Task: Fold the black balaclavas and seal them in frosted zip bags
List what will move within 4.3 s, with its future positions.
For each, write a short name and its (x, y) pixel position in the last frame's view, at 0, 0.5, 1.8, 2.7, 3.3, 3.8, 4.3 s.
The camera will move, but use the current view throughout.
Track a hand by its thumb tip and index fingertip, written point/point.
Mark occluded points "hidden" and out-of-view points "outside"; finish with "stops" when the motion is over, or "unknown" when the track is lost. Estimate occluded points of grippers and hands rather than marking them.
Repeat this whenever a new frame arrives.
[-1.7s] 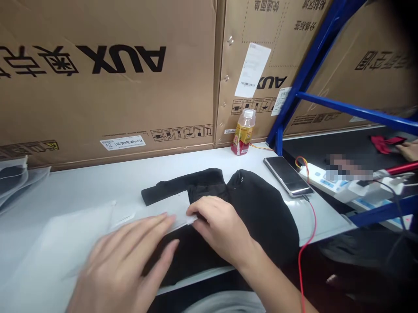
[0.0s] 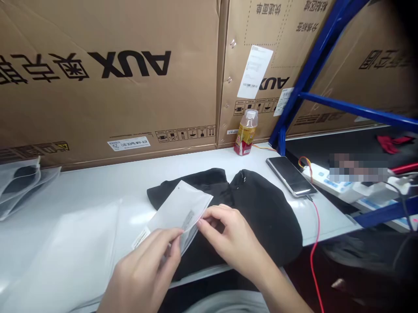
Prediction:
black balaclava: (212, 202) (212, 202) (192, 217) (175, 224) (172, 225) (163, 219) (177, 228)
frosted zip bag: (172, 222) (177, 221) (166, 222) (164, 227) (160, 227) (156, 217) (166, 225)
left hand: (176, 247)/(182, 240) (183, 240)/(182, 230) (176, 212)/(182, 212) (174, 229)/(183, 205) (171, 233)/(179, 204) (155, 241)/(171, 214) (156, 256)/(177, 225)
right hand: (200, 224)/(200, 231) (204, 221)/(214, 234) (199, 232)/(187, 209) (180, 253)/(176, 249) (177, 251)/(169, 237) (191, 238)/(175, 207) (194, 224)/(192, 235)

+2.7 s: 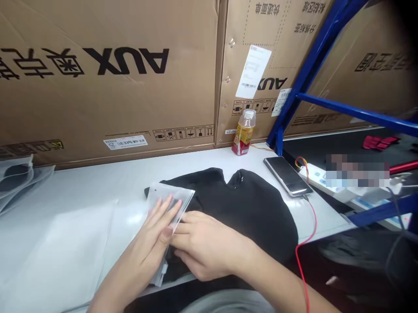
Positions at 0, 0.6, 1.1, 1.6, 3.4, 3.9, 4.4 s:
black balaclava: (171, 224) (168, 225) (159, 220) (172, 228) (181, 223) (170, 225) (179, 241)
frosted zip bag: (160, 228) (156, 227) (152, 217) (162, 226) (177, 225) (164, 229) (175, 243)
left hand: (170, 230)/(179, 205) (167, 233)/(175, 205) (150, 242)/(168, 214) (152, 257)/(173, 225) (143, 282)/(161, 263) unknown
right hand: (176, 254)/(172, 249) (173, 252)/(165, 238) (187, 238)/(171, 208) (190, 224)/(188, 236) (168, 273)/(169, 272) (198, 226)/(199, 230) (208, 234)/(202, 226)

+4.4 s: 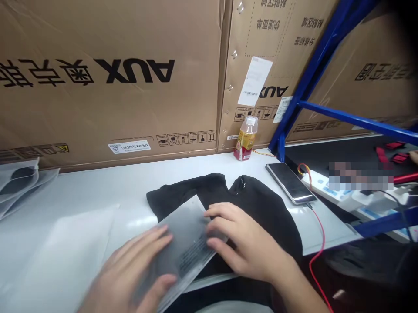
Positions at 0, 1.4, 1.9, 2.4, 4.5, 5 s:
black balaclava: (182, 248) (192, 231) (187, 224) hidden (144, 176) (144, 176)
frosted zip bag: (178, 250) (190, 232) (183, 224) hidden (143, 176) (143, 176)
black balaclava: (235, 230) (235, 230) (235, 230) (235, 230) (219, 230) (217, 228)
left hand: (179, 278)/(179, 233) (192, 244)/(191, 211) (163, 266)/(180, 244) unknown
right hand: (211, 242)/(205, 233) (200, 238)/(194, 211) (240, 210)/(232, 193) (261, 188)/(259, 177) (243, 240)/(231, 212) (295, 241)/(285, 236)

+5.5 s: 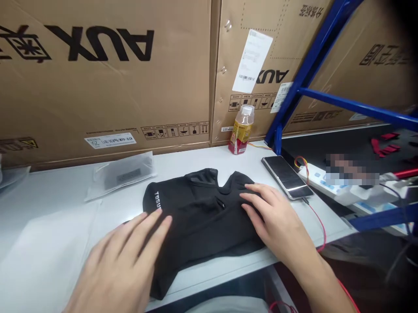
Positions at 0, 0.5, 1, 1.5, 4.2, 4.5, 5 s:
black balaclava: (206, 235) (200, 238) (193, 232) (194, 229) (204, 232) (209, 226) (208, 223)
frosted zip bag: (46, 259) (46, 259) (46, 259) (46, 259) (144, 264) (144, 251) (143, 246)
left hand: (153, 250)/(173, 219) (224, 258)/(222, 223) (236, 238)/(240, 212) (200, 257)/(209, 225) (129, 252)/(125, 233) (154, 241)/(160, 229) (158, 238)/(163, 225)
right hand: (246, 207)/(238, 198) (256, 212)/(263, 200) (231, 218)/(248, 177) (239, 219)/(223, 197) (189, 266)/(180, 265) (214, 204)/(226, 197) (215, 215)/(229, 181)

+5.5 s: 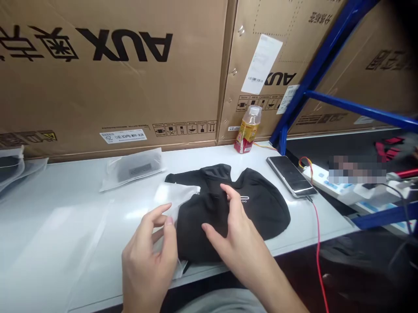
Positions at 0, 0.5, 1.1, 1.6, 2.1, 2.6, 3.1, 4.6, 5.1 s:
black balaclava: (202, 226) (200, 221) (190, 226) (187, 227) (173, 234) (172, 233) (178, 219) (187, 222) (189, 215)
frosted zip bag: (160, 228) (157, 229) (157, 228) (155, 230) (154, 231) (155, 227) (167, 209) (181, 220) (183, 216)
left hand: (170, 219)/(170, 207) (176, 220)/(180, 211) (174, 216)/(176, 206) (174, 223)/(175, 199) (170, 230)/(178, 201) (180, 231)/(177, 196) (182, 227)/(199, 203) (168, 245)/(179, 231) (175, 245)/(183, 246)
right hand: (210, 223)/(219, 188) (211, 204)/(216, 184) (199, 229)/(186, 216) (189, 248)/(182, 233) (171, 264)/(168, 260) (176, 263)/(152, 251) (209, 249)/(191, 229) (220, 220)/(209, 224) (228, 223)/(216, 232)

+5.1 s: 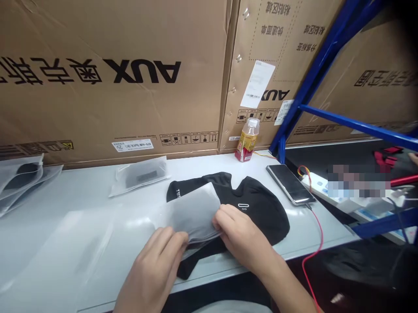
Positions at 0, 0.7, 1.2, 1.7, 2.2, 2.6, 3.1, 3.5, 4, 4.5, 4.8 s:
black balaclava: (192, 219) (197, 214) (188, 228) (187, 238) (183, 236) (187, 235) (189, 234) (191, 237) (192, 235) (184, 221) (201, 225)
frosted zip bag: (187, 220) (192, 216) (184, 236) (183, 245) (176, 242) (178, 241) (181, 241) (183, 241) (184, 240) (180, 226) (197, 228)
left hand: (179, 247)/(187, 249) (212, 226)/(212, 199) (203, 222)/(206, 200) (202, 207)/(201, 200) (210, 195)/(204, 196) (208, 189)/(204, 195) (208, 188)/(207, 196) (206, 186)/(204, 195) (207, 186)/(206, 195) (199, 174)/(198, 177) (226, 208)/(224, 190)
right hand: (229, 228)/(218, 236) (224, 219)/(213, 209) (209, 233)/(202, 205) (219, 216)/(219, 223) (199, 252)/(195, 221) (214, 192)/(213, 202) (209, 198)/(217, 210) (206, 208)/(208, 206) (208, 198)/(210, 209) (197, 250)/(208, 268) (201, 280)/(204, 297)

